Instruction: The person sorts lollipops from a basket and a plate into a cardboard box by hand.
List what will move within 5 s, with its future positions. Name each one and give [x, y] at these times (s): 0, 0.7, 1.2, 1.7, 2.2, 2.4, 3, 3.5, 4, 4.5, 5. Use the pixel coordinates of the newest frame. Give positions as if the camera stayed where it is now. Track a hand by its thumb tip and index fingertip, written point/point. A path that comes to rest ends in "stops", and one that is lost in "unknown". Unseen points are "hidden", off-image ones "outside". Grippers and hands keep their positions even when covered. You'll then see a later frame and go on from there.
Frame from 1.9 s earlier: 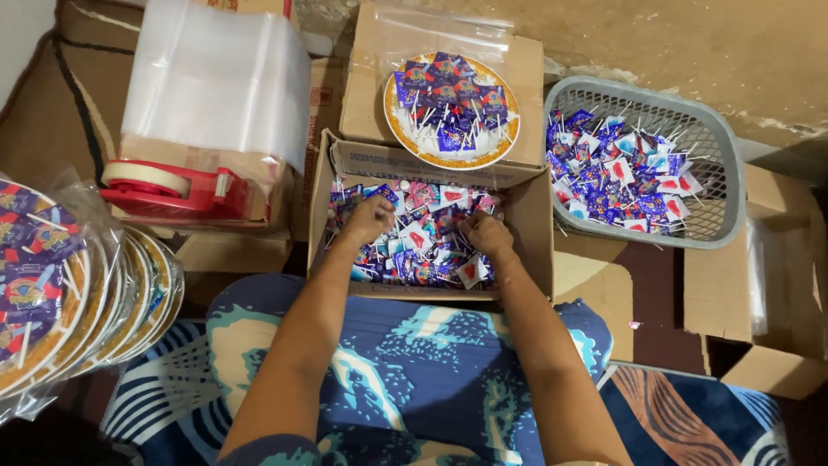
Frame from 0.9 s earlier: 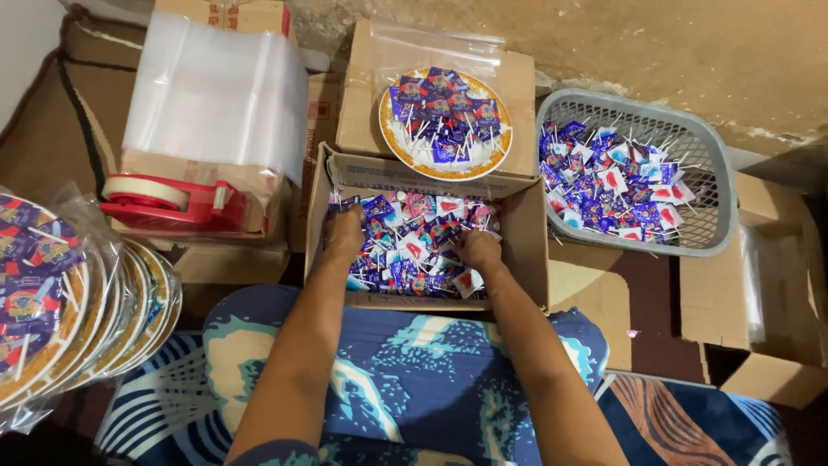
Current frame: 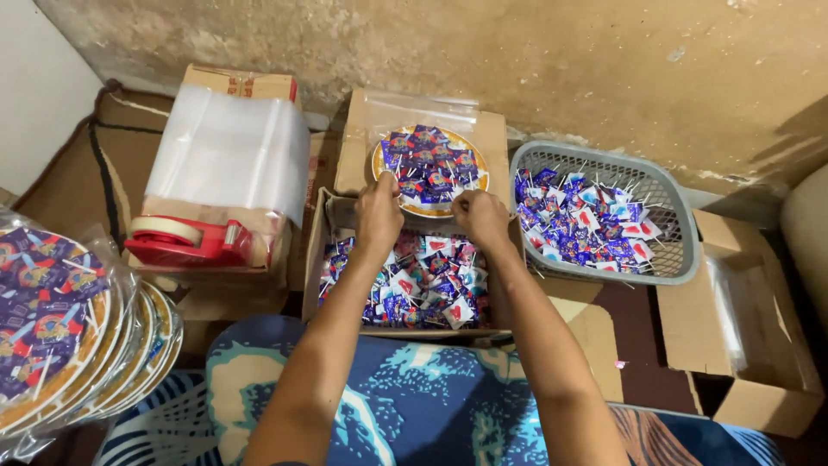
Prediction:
purple wrapped lollipop: [409, 180] [412, 169] [407, 160] hidden hidden hidden hidden hidden hidden hidden hidden
purple wrapped lollipop: [437, 189] [446, 174] [450, 165] hidden hidden hidden hidden hidden hidden hidden hidden
left hand: [395, 200]/[395, 194] [404, 185]/[403, 173] [417, 198]/[418, 190] [393, 182]/[386, 182] [384, 273]/[397, 268] [383, 283]/[393, 282] [361, 269]/[367, 262] [357, 278]/[362, 278] [357, 280]/[366, 275] [356, 283]/[364, 279] [389, 218]/[396, 208]
right hand: [450, 207]/[451, 207] [455, 188]/[458, 191] [461, 177]/[464, 182] [459, 191]/[464, 192] [453, 261]/[454, 259] [452, 274]/[449, 271] [429, 293]/[431, 289] [452, 293]/[444, 290] [419, 291]/[415, 274] [453, 288]/[450, 285] [479, 219]/[484, 214]

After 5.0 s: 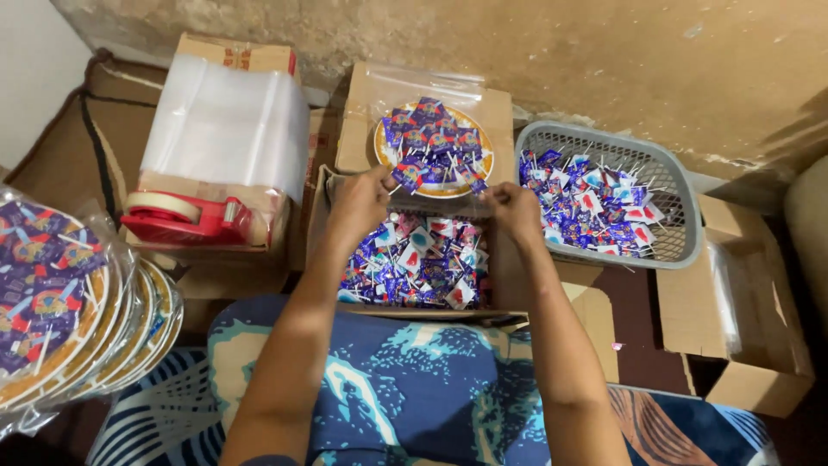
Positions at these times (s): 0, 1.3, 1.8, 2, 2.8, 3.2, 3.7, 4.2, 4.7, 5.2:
purple wrapped lollipop: [409, 176] [407, 139] hidden hidden hidden hidden hidden hidden hidden hidden
purple wrapped lollipop: [480, 190] [466, 145] hidden hidden hidden hidden hidden hidden hidden hidden
left hand: [387, 200]/[395, 189] [404, 156]/[399, 151] [361, 276]/[350, 250] [368, 294]/[341, 259] [367, 250]/[368, 235] [387, 258]/[378, 253] [362, 296]/[368, 291] [379, 248]/[379, 231] [377, 246]/[379, 227] [364, 262]/[366, 234]
right hand: [480, 201]/[484, 197] [459, 158]/[474, 160] [461, 266]/[469, 263] [453, 303]/[466, 291] [452, 245]/[461, 228] [476, 241]/[472, 237] [456, 271]/[457, 270] [467, 258]/[461, 249] [456, 246]/[458, 245] [452, 268]/[452, 265]

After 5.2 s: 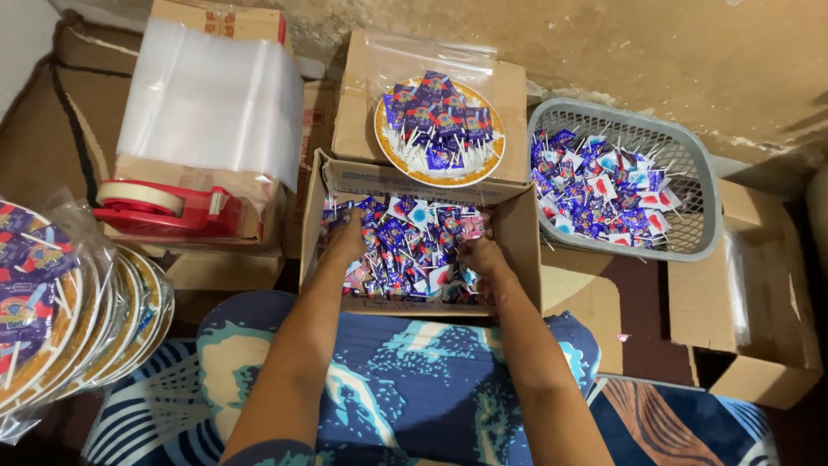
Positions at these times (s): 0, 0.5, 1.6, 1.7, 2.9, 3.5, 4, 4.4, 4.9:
purple wrapped lollipop: hidden [370, 222] [417, 110] [415, 109] hidden hidden hidden hidden hidden
purple wrapped lollipop: [452, 236] [456, 230] [470, 129] [473, 128] hidden hidden hidden hidden hidden
left hand: [365, 253]/[367, 223] [359, 241]/[367, 206] [433, 155]/[431, 131] [431, 146]/[430, 123] [369, 244]/[369, 224] [350, 232]/[352, 219] [353, 224]/[367, 215] [353, 225]/[365, 219] [350, 227]/[355, 223]
right hand: [457, 256]/[457, 253] [466, 241]/[461, 235] [481, 153]/[479, 152] [478, 153]/[477, 152] [448, 250]/[432, 239] [462, 245]/[457, 239] [464, 235]/[463, 232] [437, 254]/[434, 242] [444, 255]/[447, 246]

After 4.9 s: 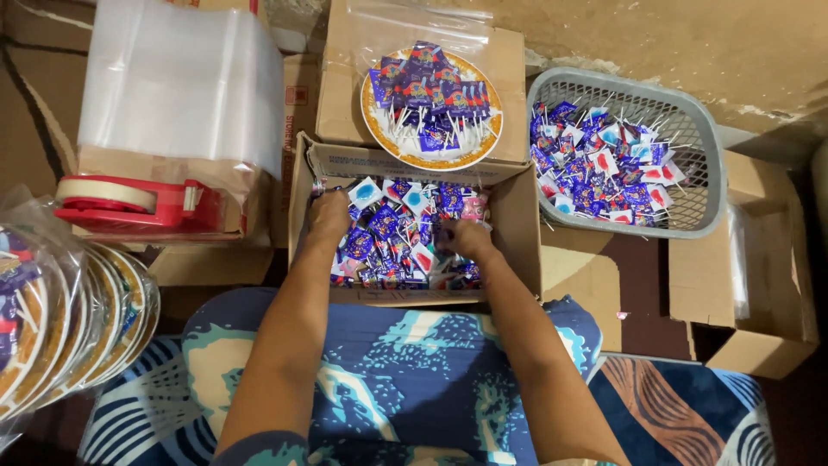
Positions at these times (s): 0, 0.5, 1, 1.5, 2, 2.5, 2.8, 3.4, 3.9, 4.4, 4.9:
purple wrapped lollipop: hidden hidden [355, 207] [396, 144] [409, 98] [411, 96] hidden hidden hidden hidden hidden
purple wrapped lollipop: hidden hidden [448, 211] [440, 134] [460, 102] [455, 100] hidden hidden hidden hidden hidden
left hand: [340, 218]/[345, 213] [339, 216]/[344, 215] [340, 228]/[341, 220] [379, 177]/[386, 176] [414, 163]/[412, 159] [416, 123]/[406, 112] [346, 187]/[344, 176] [346, 240]/[348, 233] [368, 223]/[375, 216] [357, 232]/[372, 219] [377, 238]/[390, 219]
right hand: [439, 245]/[442, 235] [446, 262]/[458, 253] [441, 240]/[445, 236] [454, 155]/[455, 155] [472, 122]/[472, 125] [461, 122]/[470, 114] [499, 170]/[501, 182] [458, 289]/[467, 274] [450, 238]/[452, 229] [454, 241]/[463, 237] [448, 253]/[454, 249]

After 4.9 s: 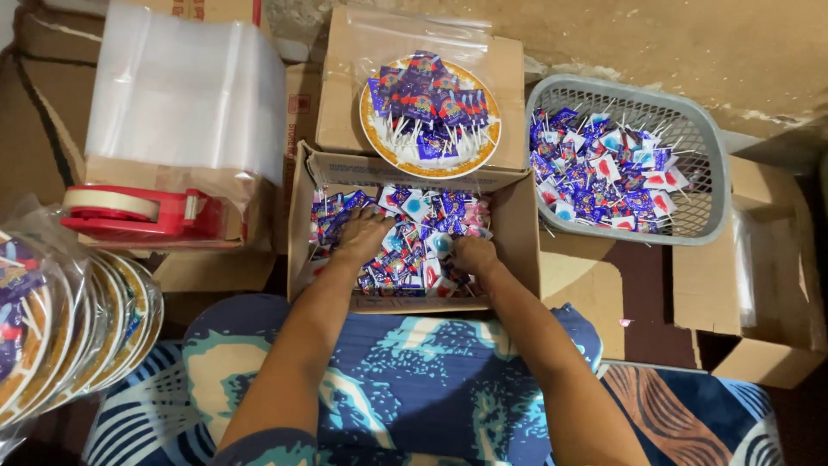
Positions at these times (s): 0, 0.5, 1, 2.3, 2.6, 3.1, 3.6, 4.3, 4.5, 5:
purple wrapped lollipop: hidden hidden hidden [377, 159] [398, 145] [407, 103] [408, 97] [407, 93] hidden hidden
purple wrapped lollipop: hidden hidden hidden [446, 165] [437, 134] [457, 110] [455, 115] [446, 102] hidden hidden
left hand: [380, 243]/[392, 224] [350, 231]/[358, 222] [350, 251]/[358, 243] [355, 193]/[355, 183] [386, 181]/[384, 169] [422, 150]/[426, 130] [423, 143]/[426, 117] [410, 121]/[401, 96] [384, 141]/[377, 140] [381, 235]/[389, 230]
right hand: [450, 257]/[457, 253] [453, 245]/[458, 240] [458, 243]/[454, 238] [467, 200]/[467, 192] [451, 156]/[451, 154] [469, 131]/[466, 130] [459, 135]/[460, 136] [456, 129]/[467, 127] [476, 147]/[480, 155] [433, 204]/[425, 190]

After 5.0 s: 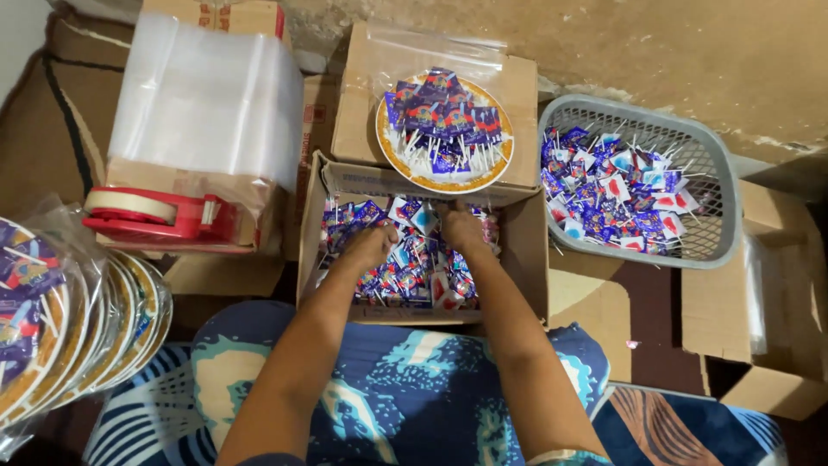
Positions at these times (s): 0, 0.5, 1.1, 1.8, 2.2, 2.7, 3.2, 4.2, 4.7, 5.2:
purple wrapped lollipop: hidden hidden hidden hidden hidden hidden [383, 187] [426, 138] hidden hidden
purple wrapped lollipop: hidden hidden hidden hidden [456, 226] [455, 234] [449, 171] [469, 133] hidden hidden
left hand: [387, 252]/[395, 247] [377, 253]/[385, 243] [396, 257]/[403, 235] [386, 237]/[386, 213] [379, 242]/[378, 235] [353, 247]/[359, 247] [353, 205]/[361, 195] [419, 168]/[424, 161] [391, 166]/[393, 158] [374, 248]/[382, 240]
right hand: [440, 223]/[433, 209] [470, 239]/[466, 228] [470, 241]/[472, 235] [467, 242]/[469, 238] [467, 241]/[464, 242] [466, 254]/[466, 250] [467, 194]/[470, 189] [477, 157]/[481, 161] [490, 181]/[492, 179] [468, 242]/[471, 238]

